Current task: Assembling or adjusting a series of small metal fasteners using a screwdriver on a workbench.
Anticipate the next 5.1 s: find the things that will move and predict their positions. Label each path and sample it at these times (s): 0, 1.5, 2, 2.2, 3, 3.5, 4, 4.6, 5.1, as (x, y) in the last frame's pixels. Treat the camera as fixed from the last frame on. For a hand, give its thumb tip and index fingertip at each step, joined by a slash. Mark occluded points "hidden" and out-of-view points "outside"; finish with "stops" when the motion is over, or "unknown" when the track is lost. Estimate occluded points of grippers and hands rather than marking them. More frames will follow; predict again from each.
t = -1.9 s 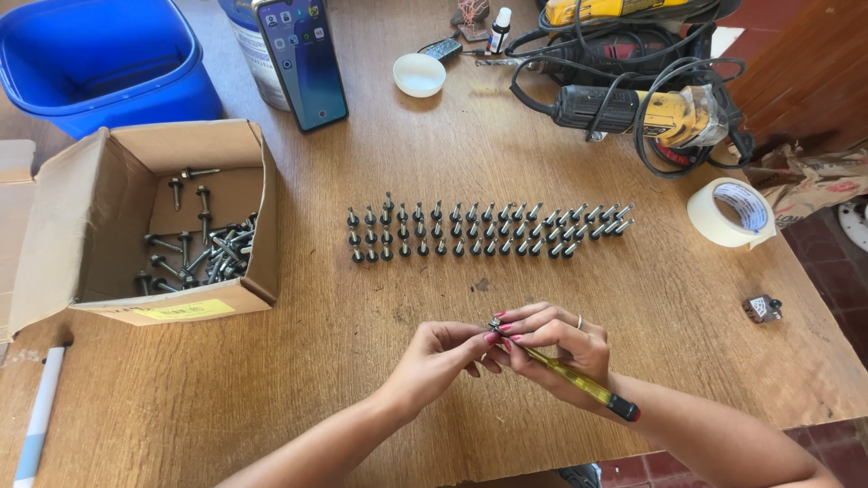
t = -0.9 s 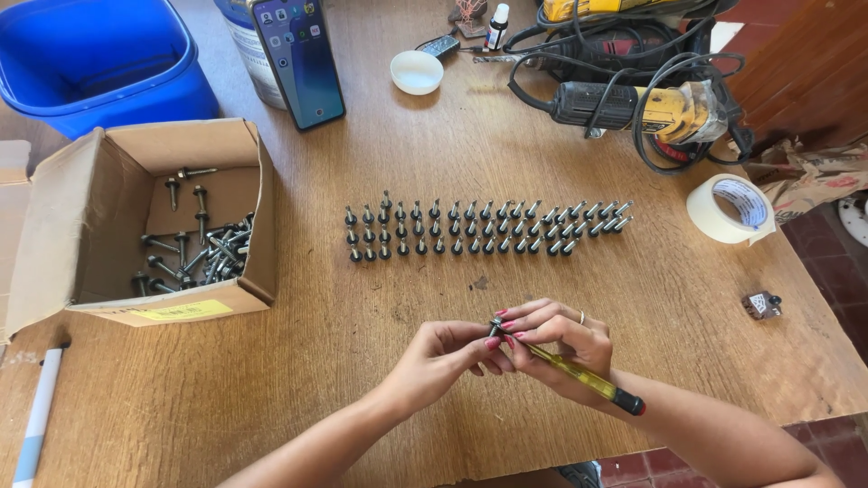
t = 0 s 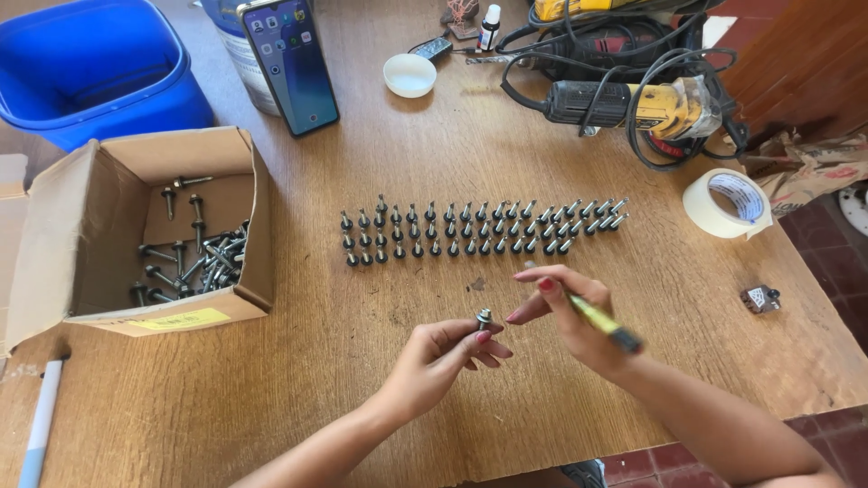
yellow-handled screwdriver: (591, 314) (570, 318) (565, 327) (563, 333) (565, 356) (575, 349) (573, 346) (579, 350) (574, 359)
left hand: (485, 337)/(502, 334) (486, 335)/(500, 331) (483, 334)/(500, 334) (483, 334)/(500, 338) (496, 354)/(495, 356) (489, 346)/(503, 356) (495, 346)/(501, 355) (492, 344)/(510, 358) (492, 349)/(495, 359)
right hand: (541, 288)/(516, 278) (515, 326)/(512, 311) (504, 332)/(504, 319) (506, 334)/(505, 325) (499, 344)/(509, 339) (504, 344)/(515, 339) (503, 341)/(512, 335) (508, 343)/(518, 340) (505, 351)/(515, 342)

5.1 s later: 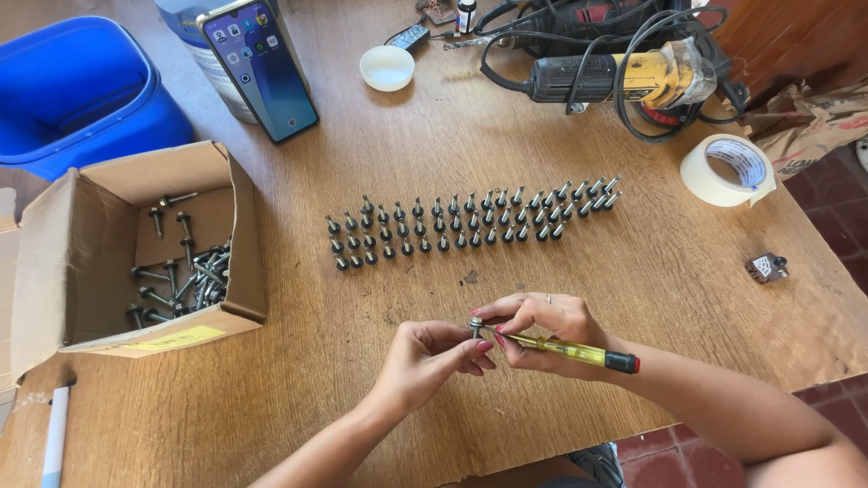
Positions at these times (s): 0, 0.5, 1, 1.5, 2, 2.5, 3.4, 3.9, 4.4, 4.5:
yellow-handled screwdriver: (567, 350) (570, 342) (568, 343) (563, 349) (567, 344) (569, 349) (571, 351) (579, 349) (543, 327) (536, 337)
left hand: (486, 344)/(491, 354) (489, 343)/(494, 350) (482, 340)/(496, 347) (489, 350)/(487, 346) (481, 336)/(503, 344) (486, 340)/(495, 346) (484, 342)/(500, 346) (479, 343)/(496, 359) (472, 328)/(490, 326) (475, 333)/(488, 325)
right hand: (497, 346)/(506, 336) (498, 336)/(508, 332) (498, 338)/(507, 331) (496, 348)/(504, 335) (497, 336)/(506, 330) (498, 341)/(508, 334) (500, 345)/(509, 335) (505, 344)/(514, 336) (494, 324)/(482, 287) (491, 351)/(479, 298)

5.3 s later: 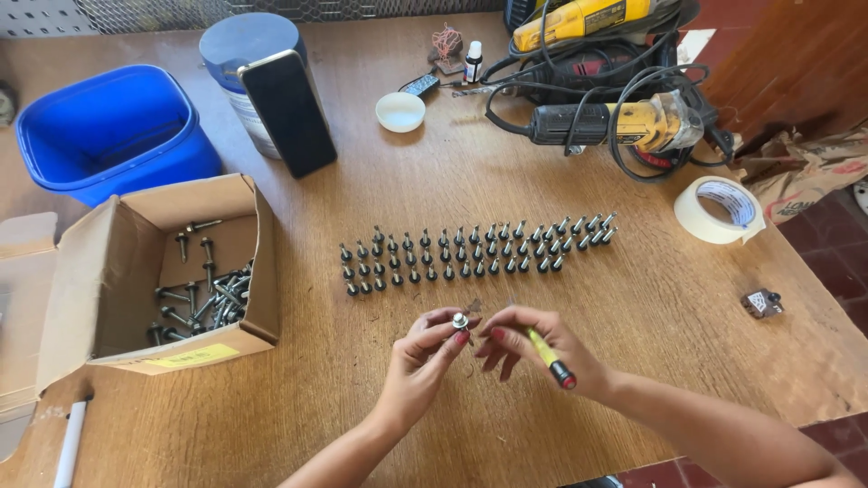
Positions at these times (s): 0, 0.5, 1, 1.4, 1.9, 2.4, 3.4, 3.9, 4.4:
yellow-handled screwdriver: (541, 347) (531, 362) (532, 362) (529, 361) (533, 369) (529, 362) (524, 369) (566, 289) (594, 254)
metal screw with washer: (461, 324) (475, 335) (475, 334) (477, 335) (452, 323) (270, 245) hidden hidden hidden
left hand: (464, 339)/(475, 321) (473, 350)/(481, 333) (474, 346)/(483, 333) (473, 346)/(484, 335) (457, 331)/(455, 329) (271, 250)/(261, 249) (317, 203)/(331, 159) (438, 321)/(447, 293) (444, 338)/(451, 319)
right hand: (496, 336)/(478, 335) (484, 357)/(472, 357) (484, 357)/(468, 358) (483, 362)/(474, 357) (490, 356)/(483, 342) (487, 352)/(481, 338) (485, 361)/(480, 348) (538, 266)/(536, 250) (563, 249)/(557, 241)

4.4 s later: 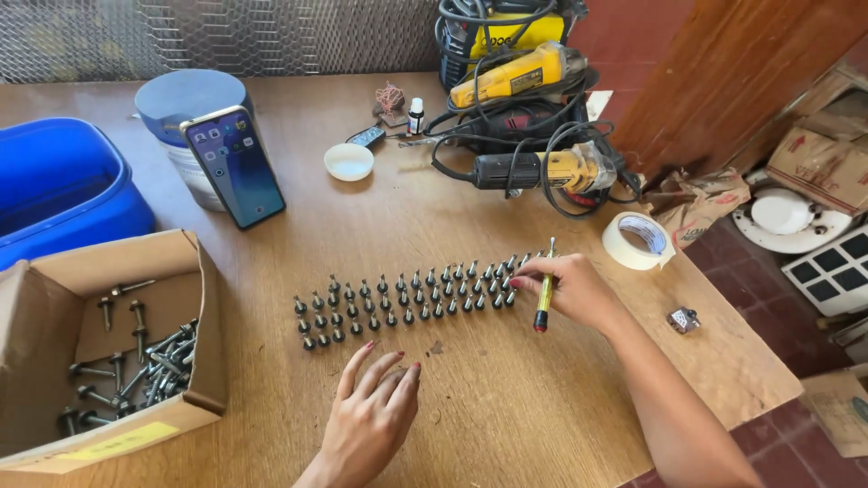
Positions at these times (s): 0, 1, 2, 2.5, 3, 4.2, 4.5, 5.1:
yellow-handled screwdriver: (545, 290) (561, 308) (499, 387) (502, 380) (516, 386) stops
metal screw with washer: (511, 297) (534, 291) (427, 350) (425, 351) (434, 358) stops
left hand: (412, 388)/(418, 368) (414, 379)/(417, 366) (429, 358)/(441, 353) (426, 357)/(440, 360) (434, 363)/(450, 368) stops
right hand: (517, 287)/(511, 280) (536, 305)/(537, 302) (468, 360)/(460, 336) (450, 368)/(441, 354) (452, 373)/(466, 375) stops

